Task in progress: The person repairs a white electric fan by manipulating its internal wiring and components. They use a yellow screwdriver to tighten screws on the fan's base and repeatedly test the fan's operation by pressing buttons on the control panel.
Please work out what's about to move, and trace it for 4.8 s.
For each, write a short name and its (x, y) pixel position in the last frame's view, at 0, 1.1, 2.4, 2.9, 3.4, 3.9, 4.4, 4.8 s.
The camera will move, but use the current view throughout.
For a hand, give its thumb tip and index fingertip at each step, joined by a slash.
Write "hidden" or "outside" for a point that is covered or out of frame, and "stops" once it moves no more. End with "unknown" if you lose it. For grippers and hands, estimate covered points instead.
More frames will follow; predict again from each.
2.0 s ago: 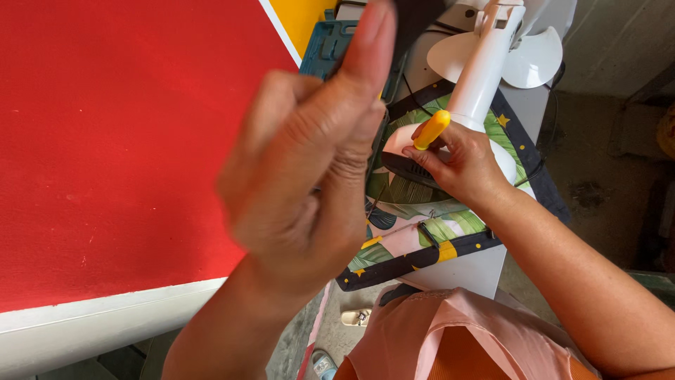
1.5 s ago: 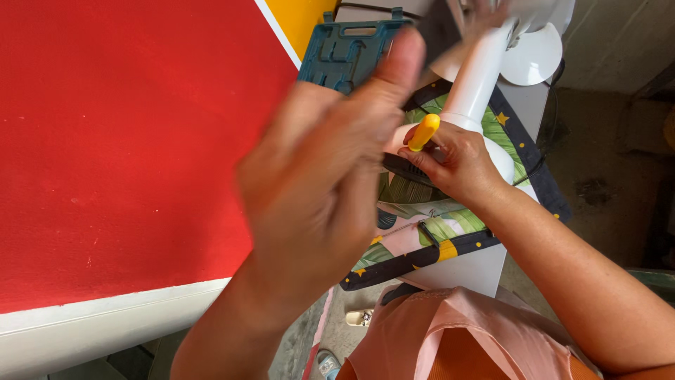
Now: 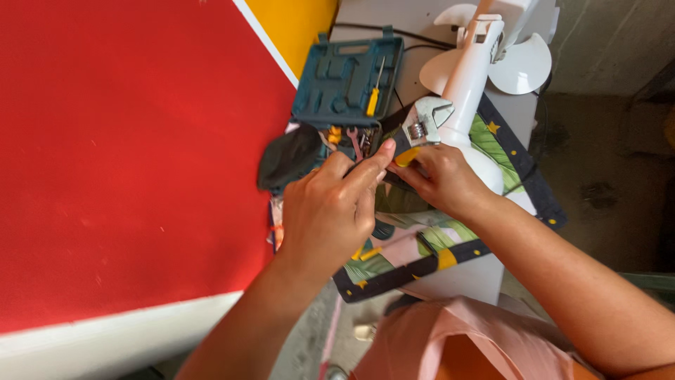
white electric fan: (464, 95) (452, 106) (445, 92) (450, 89) (445, 86) (447, 87) stops
adjustable wrench with black handle: (392, 146) (326, 188) (329, 158) stops
large yellow-handled screwdriver: (405, 158) (404, 150) hidden (367, 146) (358, 168) (333, 126) (371, 139) (378, 140)
left hand: (375, 176)/(397, 138) (328, 200)/(321, 183) (475, 117)/(460, 126) (322, 102)/(342, 120) (318, 143)/(328, 149) (275, 97)/(296, 112) (342, 103)/(357, 116) (362, 122)/(373, 131)
right hand: (395, 168)/(398, 160) (390, 169)/(395, 155) (418, 170)/(421, 131) (405, 188)/(419, 124) (403, 181)/(418, 122) stops

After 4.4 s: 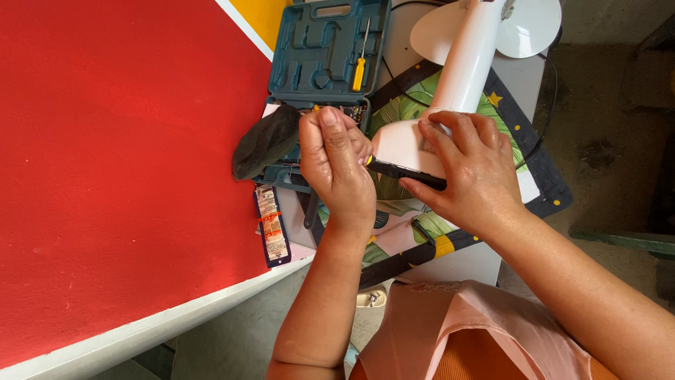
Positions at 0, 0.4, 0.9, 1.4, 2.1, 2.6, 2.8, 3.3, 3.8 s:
large yellow-handled screwdriver: (364, 159) (373, 160) (369, 158) (404, 150) (445, 166) (412, 144) (422, 190) (412, 205) (343, 141)
left hand: (327, 117)/(346, 129) (352, 140)/(367, 147) (333, 116)/(348, 129) (429, 112)/(424, 146) (479, 133)/(458, 150) (440, 109)/(427, 138) (449, 160)/(437, 173) (475, 228)/(438, 241) (346, 91)/(362, 125)
right hand: (407, 187)/(425, 125) (406, 185)/(425, 122) (407, 187)/(424, 125) (421, 184)/(423, 126) (424, 182)/(425, 134) (417, 196)/(426, 139) (426, 185)/(419, 133) (419, 192)/(419, 130) (410, 196)/(419, 130)

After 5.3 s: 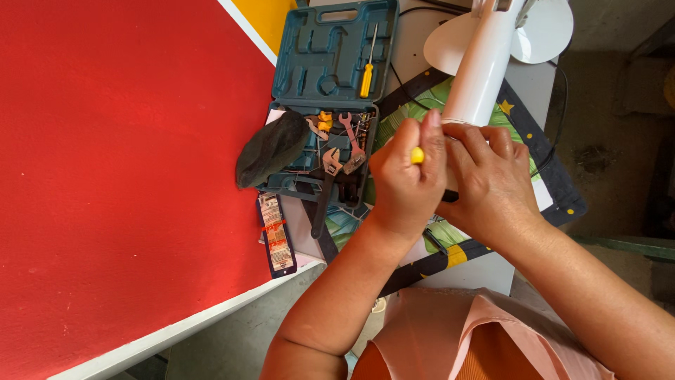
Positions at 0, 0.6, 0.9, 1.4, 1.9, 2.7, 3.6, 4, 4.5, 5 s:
white electric fan: (477, 82) (474, 87) (476, 86) (472, 76) (481, 78) (461, 86) (465, 92) (462, 100) (458, 87) (484, 111)
large yellow-handled screwdriver: (417, 157) (487, 189) (404, 152) (373, 149) (382, 156) (398, 168) (503, 201) (315, 213) (351, 221) hidden
left hand: (438, 116)/(429, 145) (521, 157)/(484, 181) (435, 123)/(435, 152) (379, 114)/(387, 147) (202, 141)/(218, 134) (368, 119)/(380, 159) (551, 160)/(519, 184) (308, 170)/(309, 176) (382, 180)/(372, 160) (396, 218)/(348, 153)
right hand: (436, 199)/(439, 136) (442, 179)/(432, 140) (432, 197)/(443, 136) (428, 194)/(437, 127) (431, 189)/(439, 121) (454, 214)/(471, 141) (461, 194)/(477, 146) (453, 220)/(479, 146) (434, 81)/(454, 70) (493, 115)/(461, 81)

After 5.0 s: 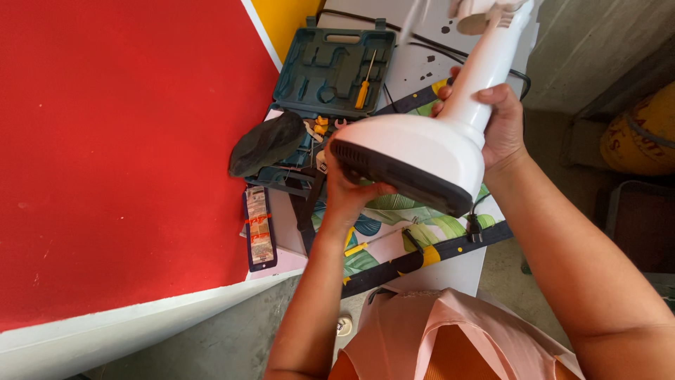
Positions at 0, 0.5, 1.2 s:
white electric fan: (471, 95) (446, 101) (448, 95)
left hand: (394, 189)/(353, 133) (403, 167)/(432, 134) (410, 168)/(437, 147)
right hand: (479, 96)/(452, 77) (441, 111)/(432, 120) (449, 131)/(450, 129)

